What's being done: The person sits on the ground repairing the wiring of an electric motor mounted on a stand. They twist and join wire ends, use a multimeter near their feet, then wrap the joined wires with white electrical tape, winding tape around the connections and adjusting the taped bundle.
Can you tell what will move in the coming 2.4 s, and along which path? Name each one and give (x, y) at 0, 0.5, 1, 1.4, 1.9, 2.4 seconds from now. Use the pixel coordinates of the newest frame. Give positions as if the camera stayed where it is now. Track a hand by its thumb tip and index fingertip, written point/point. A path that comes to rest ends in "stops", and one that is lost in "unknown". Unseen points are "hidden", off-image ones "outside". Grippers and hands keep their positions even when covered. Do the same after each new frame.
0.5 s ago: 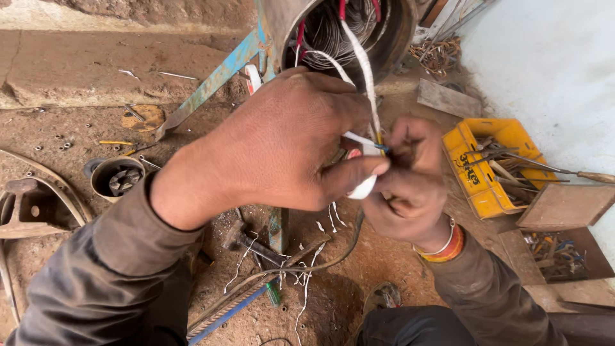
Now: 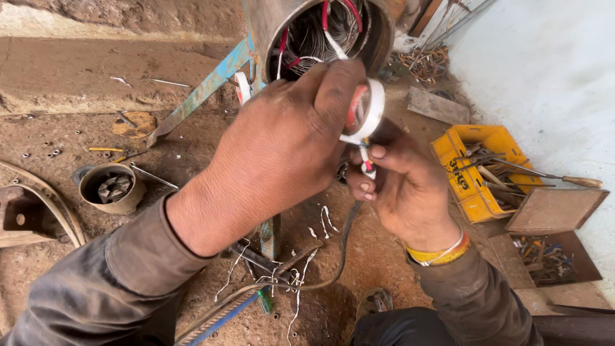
white electrical tape roll: (363, 111) (317, 191) (313, 194) (300, 225) (287, 123) (294, 129)
white-taped wire bundle joined to grey cable: (366, 161) (329, 169) (332, 160) (339, 157) (347, 169) (354, 156)
left hand: (343, 127)/(357, 65) (313, 246)/(331, 192) (316, 167)/(328, 186) (326, 207)/(314, 233) (311, 121)/(324, 136) (332, 124)/(341, 131)
right hand: (381, 151)/(358, 134) (339, 151)/(314, 157) (315, 158)/(311, 158) (317, 153)/(315, 148) (375, 141)/(344, 128) (346, 155)/(372, 118)

